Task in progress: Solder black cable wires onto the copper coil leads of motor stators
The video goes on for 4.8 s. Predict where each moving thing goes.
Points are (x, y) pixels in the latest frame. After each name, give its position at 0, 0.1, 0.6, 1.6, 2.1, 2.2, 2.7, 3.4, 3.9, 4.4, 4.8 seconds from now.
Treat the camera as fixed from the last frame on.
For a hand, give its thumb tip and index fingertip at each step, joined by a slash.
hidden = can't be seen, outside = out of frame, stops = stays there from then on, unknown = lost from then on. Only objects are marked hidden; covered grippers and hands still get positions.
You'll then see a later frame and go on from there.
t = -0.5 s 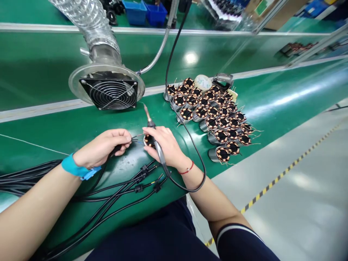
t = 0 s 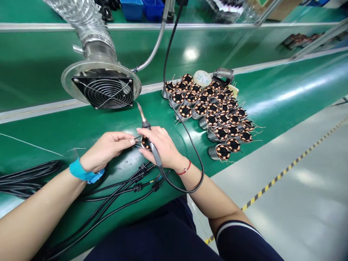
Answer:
soldering iron: (151, 144) (151, 144) (152, 143) (166, 137) (170, 161) (187, 179) (220, 170) (151, 126) (152, 132) (151, 136) (150, 139)
copper coil motor stator: (145, 143) (145, 143) (146, 143) (110, 127) (72, 114) stops
black power cable: (102, 176) (101, 176) (100, 182) (85, 172) (81, 146) stops
copper coil motor stator: (220, 152) (220, 152) (220, 152) (220, 152) (220, 152) (220, 152) (216, 154) (141, 123) (146, 139) (144, 141) (144, 142)
thin solder wire: (35, 146) (35, 146) (35, 146) (35, 146) (35, 146) (35, 146) (93, 192) outside outside outside outside
left hand: (137, 141)/(134, 144) (136, 142)/(131, 146) (140, 144)/(134, 150) (89, 119)/(90, 126) (64, 155)/(60, 159) (43, 153)/(39, 158) (97, 180)/(93, 185) (125, 134)/(123, 138) (134, 129)/(134, 136) (128, 134)/(130, 139) (129, 131)/(132, 134)
right hand: (139, 150)/(137, 131) (139, 150)/(137, 131) (143, 149)/(137, 132) (158, 134)/(152, 124) (161, 159)/(152, 153) (179, 178)/(171, 173) (226, 162)/(216, 155) (152, 130)/(136, 123) (146, 140)/(141, 122) (143, 148)/(140, 128) (142, 150)/(138, 132)

